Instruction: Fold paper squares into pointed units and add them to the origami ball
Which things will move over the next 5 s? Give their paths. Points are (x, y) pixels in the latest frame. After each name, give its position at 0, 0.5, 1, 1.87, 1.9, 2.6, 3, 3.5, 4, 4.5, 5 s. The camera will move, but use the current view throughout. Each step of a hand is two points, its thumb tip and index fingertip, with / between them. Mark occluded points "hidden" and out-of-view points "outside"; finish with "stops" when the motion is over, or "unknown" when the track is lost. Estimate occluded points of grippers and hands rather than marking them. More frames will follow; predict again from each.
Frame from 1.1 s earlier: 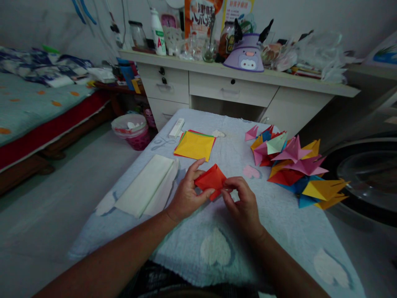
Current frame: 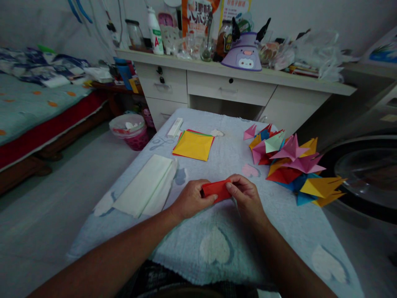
red folded origami paper: (216, 190) (215, 185) (215, 185) (214, 186) (214, 186) (215, 183) (216, 184) (215, 183) (212, 179) (209, 175) (209, 174)
left hand: (215, 197)/(212, 198) (214, 192)/(213, 185) (211, 190)/(211, 178) (209, 190)/(212, 181) (209, 190)/(212, 181) (209, 189)/(209, 189) (209, 190)/(209, 189) (210, 190)/(216, 179) (212, 187)/(212, 184) (209, 181)/(207, 183) (210, 185)/(211, 183)
right hand: (227, 184)/(228, 187) (219, 188)/(221, 184) (224, 188)/(226, 177) (227, 188)/(223, 183) (227, 188)/(223, 182) (227, 188)/(223, 179) (227, 189)/(222, 178) (227, 190)/(222, 183) (233, 185)/(233, 179) (229, 187)/(224, 179) (227, 190)/(221, 178)

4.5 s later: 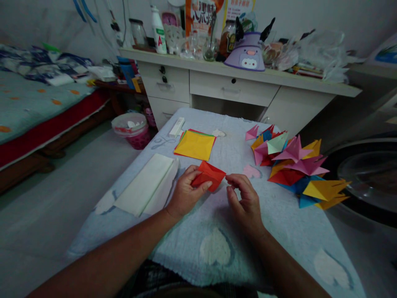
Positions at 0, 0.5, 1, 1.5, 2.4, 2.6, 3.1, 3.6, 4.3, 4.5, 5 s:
red folded origami paper: (210, 175) (211, 174) (211, 176) (210, 177) (210, 181) (208, 183) (207, 191) (207, 197) (207, 193) (213, 195) (216, 185)
left hand: (210, 182)/(208, 184) (212, 185)/(212, 184) (211, 185)/(211, 183) (213, 190)/(212, 187) (214, 191)/(212, 184) (215, 192)/(207, 166) (213, 189)/(210, 186) (209, 182)/(207, 190) (206, 175)/(206, 181) (204, 175)/(214, 179) (213, 184)/(215, 183)
right hand: (230, 188)/(225, 180) (228, 191)/(223, 179) (225, 194)/(220, 178) (223, 194)/(216, 180) (221, 193)/(219, 195) (220, 193)/(219, 192) (216, 195)/(215, 201) (215, 194)/(216, 200) (219, 191)/(218, 193) (221, 188)/(219, 190) (228, 182)/(222, 187)

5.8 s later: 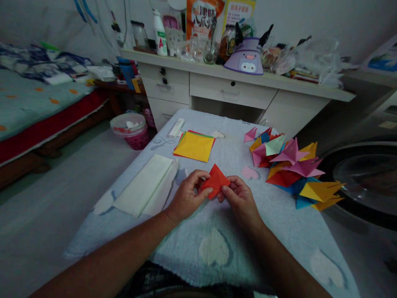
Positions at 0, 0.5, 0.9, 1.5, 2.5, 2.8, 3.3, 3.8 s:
red folded origami paper: (215, 181) (213, 177) (210, 172) (211, 172) (214, 182) (213, 182) (213, 180) (212, 184)
left hand: (210, 189)/(210, 180) (211, 187)/(212, 184) (210, 183)/(209, 182) (210, 184)/(210, 178) (208, 190)/(214, 184) (209, 191)/(212, 182) (214, 193)/(217, 188) (216, 194)/(214, 177)
right hand: (222, 187)/(224, 184) (225, 185)/(231, 179) (226, 189)/(223, 178) (226, 190)/(223, 175) (222, 194)/(216, 187) (223, 193)/(216, 189) (222, 191)/(223, 184) (220, 192)/(220, 197)

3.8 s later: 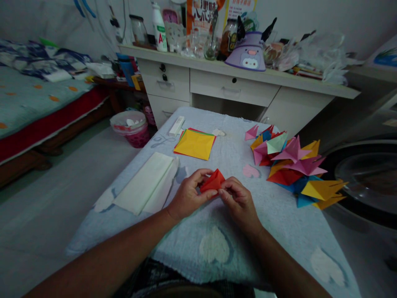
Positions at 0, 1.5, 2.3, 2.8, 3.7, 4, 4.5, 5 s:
red folded origami paper: (213, 182) (215, 186) (217, 185) (217, 183) (210, 172) (211, 172) (209, 174) (211, 177)
left hand: (216, 192)/(215, 175) (212, 189)/(214, 181) (211, 188)/(213, 189) (214, 190)/(218, 186) (210, 181)/(211, 177) (211, 183)/(212, 182) (211, 186)/(211, 184) (211, 188)/(212, 186)
right hand: (220, 190)/(220, 195) (222, 189)/(221, 189) (223, 190)/(220, 186) (225, 190)/(220, 186) (225, 191)/(223, 176) (224, 191)/(221, 176) (220, 196)/(217, 175) (220, 195)/(214, 180)

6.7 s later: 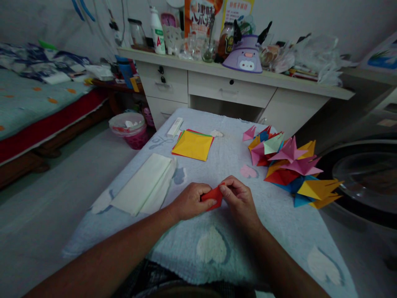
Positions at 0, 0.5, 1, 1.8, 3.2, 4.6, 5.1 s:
red folded origami paper: (213, 196) (212, 195) (209, 183) (218, 193) (212, 195) (212, 192) (212, 191)
left hand: (213, 201)/(205, 205) (215, 199)/(207, 204) (206, 177)/(203, 184) (214, 192)/(210, 183) (204, 193)/(212, 189) (208, 187)/(212, 186) (206, 187)/(209, 189)
right hand: (221, 186)/(222, 191) (217, 189)/(221, 193) (222, 185)/(226, 196) (227, 182)/(226, 176) (220, 192)/(214, 191) (220, 188)/(221, 183) (216, 189)/(219, 187)

